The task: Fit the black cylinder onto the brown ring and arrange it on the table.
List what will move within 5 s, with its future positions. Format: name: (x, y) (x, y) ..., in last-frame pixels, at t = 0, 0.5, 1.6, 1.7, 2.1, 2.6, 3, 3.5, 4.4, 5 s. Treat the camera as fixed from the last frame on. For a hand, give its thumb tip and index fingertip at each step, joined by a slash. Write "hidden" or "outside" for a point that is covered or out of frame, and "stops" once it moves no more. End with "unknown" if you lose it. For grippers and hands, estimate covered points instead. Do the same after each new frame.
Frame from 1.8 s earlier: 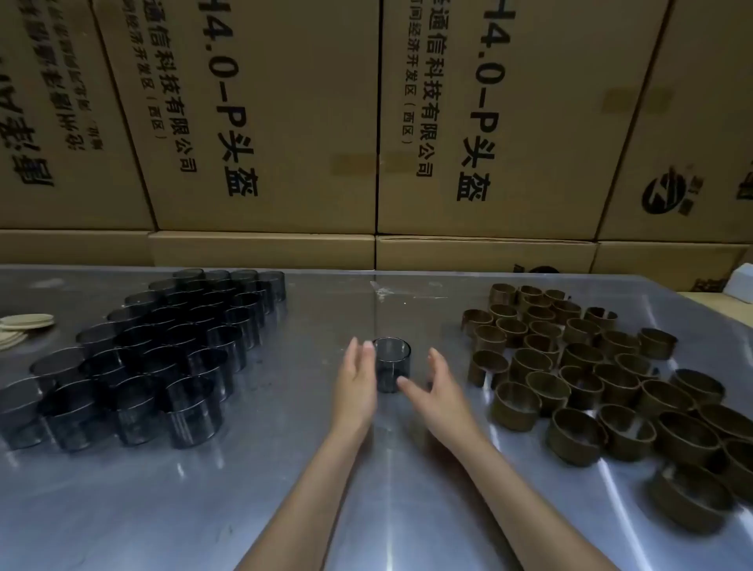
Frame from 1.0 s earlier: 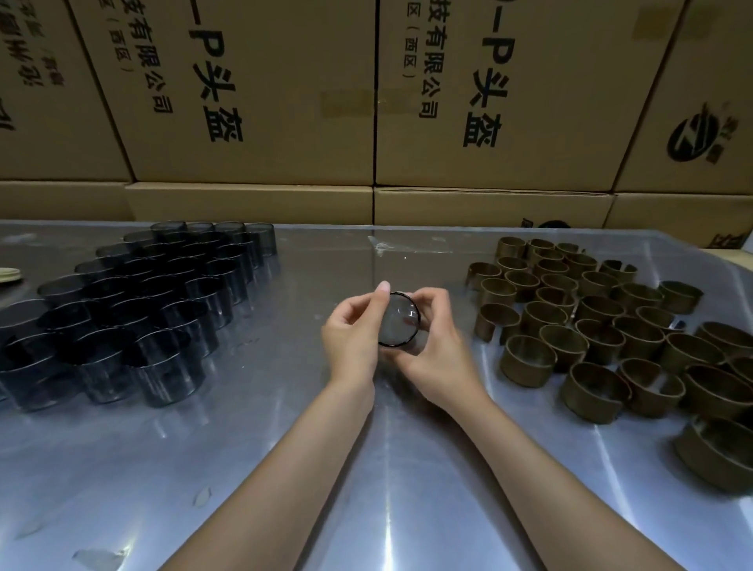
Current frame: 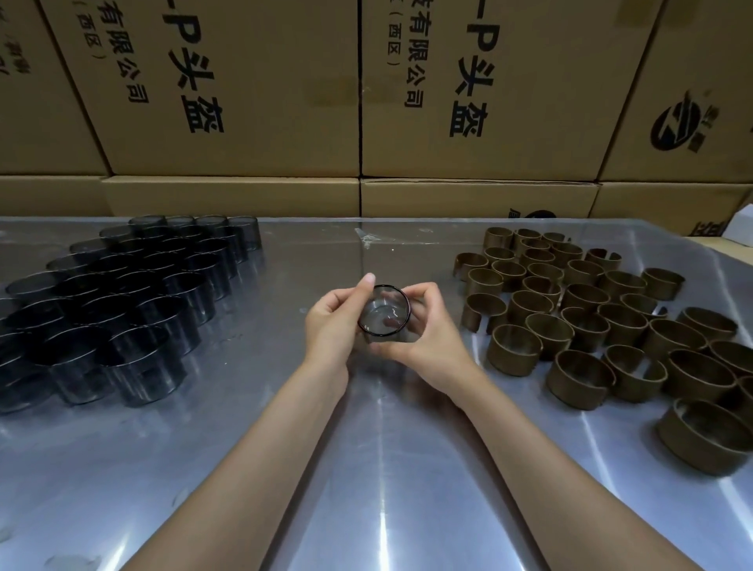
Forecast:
smoky black glass cylinder: (384, 312) (411, 300) (412, 304) (415, 302) (427, 298) (399, 303) (393, 298) (390, 301) (387, 306) (382, 305)
left hand: (374, 277)/(372, 295) (389, 270)/(405, 273) (427, 259)/(419, 273) (414, 257)/(422, 272) (424, 322)/(425, 272) (418, 270)/(410, 274) (393, 269)/(396, 289) (395, 334)/(386, 268) (395, 336)/(384, 273) (396, 317)/(363, 286)
right hand: (368, 350)/(398, 302) (391, 295)/(405, 278) (429, 265)/(383, 299) (434, 265)/(394, 305) (441, 268)/(399, 308) (415, 267)/(380, 291) (383, 303)/(399, 265) (400, 281)/(387, 285) (396, 298)/(387, 283) (402, 290)/(396, 273)

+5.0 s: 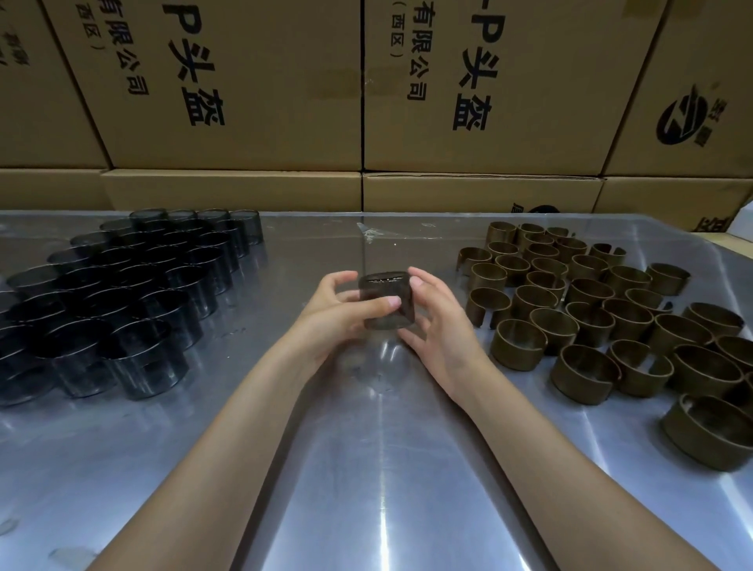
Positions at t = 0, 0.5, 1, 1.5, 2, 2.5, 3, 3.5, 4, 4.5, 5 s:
smoky black glass cylinder: (386, 299) (398, 312) (398, 316) (398, 316) (398, 316) (398, 316) (398, 314) (403, 309) (409, 313) (394, 296) (402, 306)
brown split ring sleeve: (488, 307) (488, 307) (470, 283) (452, 259) (403, 276) (405, 286) (403, 291) (409, 279) (409, 289) (394, 300) (403, 307)
left hand: (400, 311)/(366, 280) (393, 329)/(396, 290) (368, 299)/(361, 271) (368, 275)/(372, 270) (377, 262)/(401, 272) (389, 276)/(404, 286) (382, 282)/(400, 283) (382, 263)/(406, 279) (379, 272)/(407, 283) (383, 268)/(371, 264) (379, 296)/(409, 299)
right hand: (405, 283)/(400, 267) (399, 304)/(409, 279) (472, 312)/(468, 279) (448, 291)/(431, 264) (405, 282)/(420, 245) (428, 276)/(404, 276) (413, 280)/(409, 273) (415, 280)/(410, 276) (427, 271)/(422, 276) (417, 279)/(386, 288) (437, 299)/(384, 293)

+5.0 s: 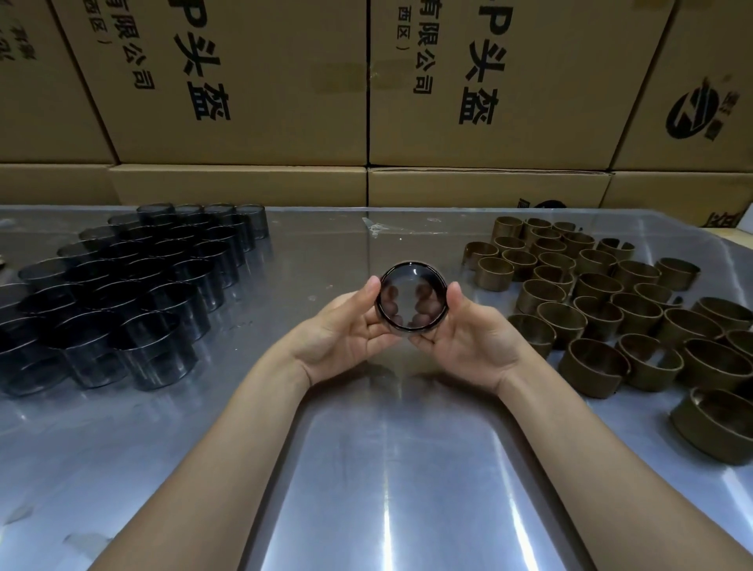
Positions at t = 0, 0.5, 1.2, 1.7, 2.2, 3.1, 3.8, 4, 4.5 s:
smoky black glass cylinder: (412, 297) (406, 325) (401, 324) (398, 311) (395, 312) (415, 325) (411, 329) (412, 324) (344, 253)
brown split ring sleeve: (412, 299) (406, 300) (401, 316) (398, 316) (395, 318) (415, 311) (411, 315) (412, 311) (345, 255)
left hand: (388, 288)/(417, 292) (360, 237)/(404, 298) (383, 261)/(390, 317) (401, 322)/(401, 291) (392, 329)/(396, 295) (388, 263)/(396, 300) (393, 265)/(416, 305) (440, 315)/(424, 315) (355, 271)/(342, 256)
right hand: (447, 290)/(392, 286) (428, 250)/(400, 298) (402, 278)/(390, 305) (383, 298)/(406, 275) (377, 309)/(405, 283) (417, 273)/(411, 291) (415, 270)/(414, 295) (439, 267)/(425, 304) (417, 281)/(404, 296)

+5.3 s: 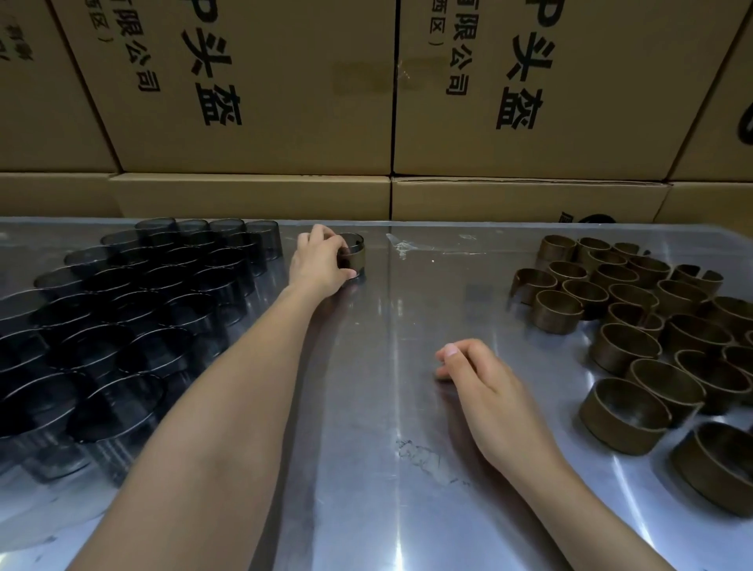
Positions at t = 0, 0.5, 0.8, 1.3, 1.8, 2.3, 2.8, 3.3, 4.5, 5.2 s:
smoky black glass cylinder: (121, 424) (121, 424) (121, 424) (133, 400) (457, 381) (491, 412) (453, 436) (486, 406) (494, 435) (494, 444)
left hand: (354, 269)/(343, 249) (361, 308)/(354, 266) (353, 391)/(330, 359) (181, 414)/(176, 373) (475, 425)/(514, 362) (527, 451)/(477, 360) (435, 349)/(434, 395) (486, 417)/(474, 361) (568, 495)/(491, 333) (473, 366)/(498, 370)
right hand: (453, 344)/(439, 364) (455, 341)/(441, 360) (462, 373)/(446, 378) (472, 397)/(459, 397) (432, 436)/(452, 366) (450, 441)/(473, 359) (408, 458)/(448, 376) (423, 452)/(462, 366) (477, 354)/(426, 388) (472, 368)/(433, 422)

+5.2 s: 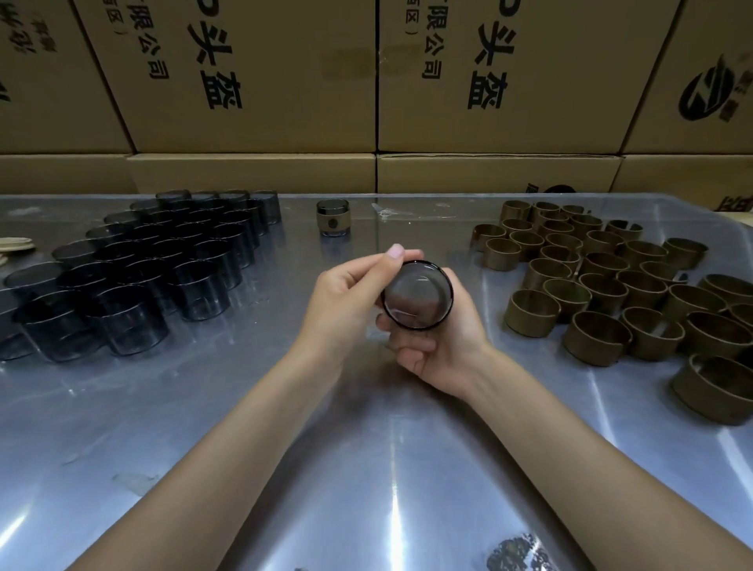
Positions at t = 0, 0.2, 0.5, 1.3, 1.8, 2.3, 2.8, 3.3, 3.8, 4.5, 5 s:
smoky black glass cylinder: (416, 295) (440, 291) (430, 285) (404, 280) (400, 285) (382, 296) (399, 287) (407, 280) (410, 304) (405, 315) (405, 315)
brown split ring sleeve: (532, 313) (532, 313) (532, 313) (532, 313) (532, 313) (532, 313) (532, 313) (532, 313) (532, 313) (475, 290) (424, 270)
left hand: (403, 248)/(423, 257) (418, 284)/(435, 254) (443, 324)/(426, 262) (381, 246)/(396, 272) (398, 304)/(388, 252) (370, 256)/(383, 279) (389, 302)/(386, 254) (406, 282)/(412, 270) (414, 317)/(400, 286) (404, 305)/(392, 268) (406, 284)/(418, 254)
right hand: (415, 268)/(387, 301) (423, 272)/(400, 304) (421, 275)/(400, 297) (419, 267)/(404, 250) (415, 255)/(403, 272) (390, 327)/(393, 269) (419, 255)/(398, 273) (386, 303)/(421, 259) (379, 334)/(428, 292) (490, 297)/(485, 259) (413, 279)/(408, 240)

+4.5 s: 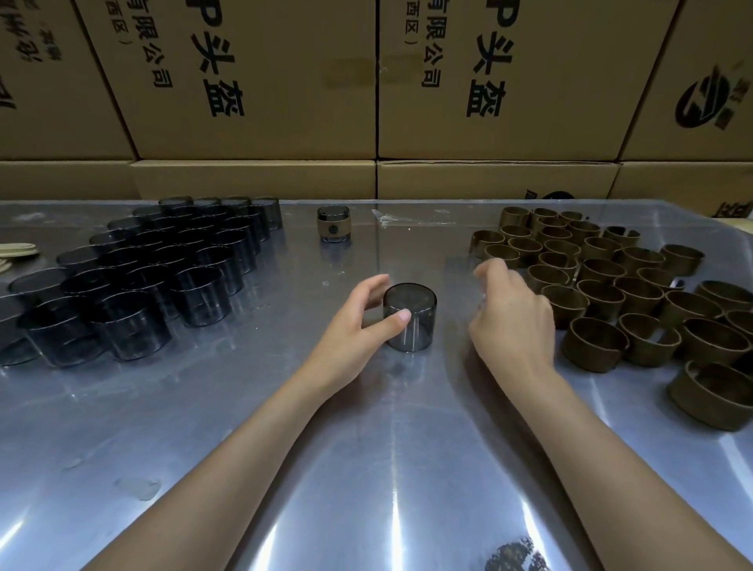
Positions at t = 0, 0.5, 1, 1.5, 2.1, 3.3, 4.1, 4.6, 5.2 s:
smoky black glass cylinder: (409, 317) (409, 317) (409, 317) (409, 317) (409, 317) (400, 313) (406, 297) (397, 297) (424, 328)
brown split ring sleeve: (471, 296) (423, 277) (398, 275) (413, 284) (407, 291) (403, 286) (408, 300) (406, 301) (428, 320)
left hand: (404, 311)/(392, 275) (405, 291)/(417, 261) (400, 265)/(394, 242) (402, 279)/(409, 259) (402, 290)/(394, 269) (383, 277)/(404, 308) (383, 284)/(398, 286) (383, 283)/(411, 286) (450, 361)/(428, 298)
right hand: (489, 303)/(484, 266) (413, 286)/(407, 247) (415, 278)/(423, 244) (443, 270)/(427, 269) (434, 274)/(412, 293) (431, 271)/(412, 279) (429, 274)/(410, 258) (449, 279)/(409, 276) (463, 253)/(438, 280)

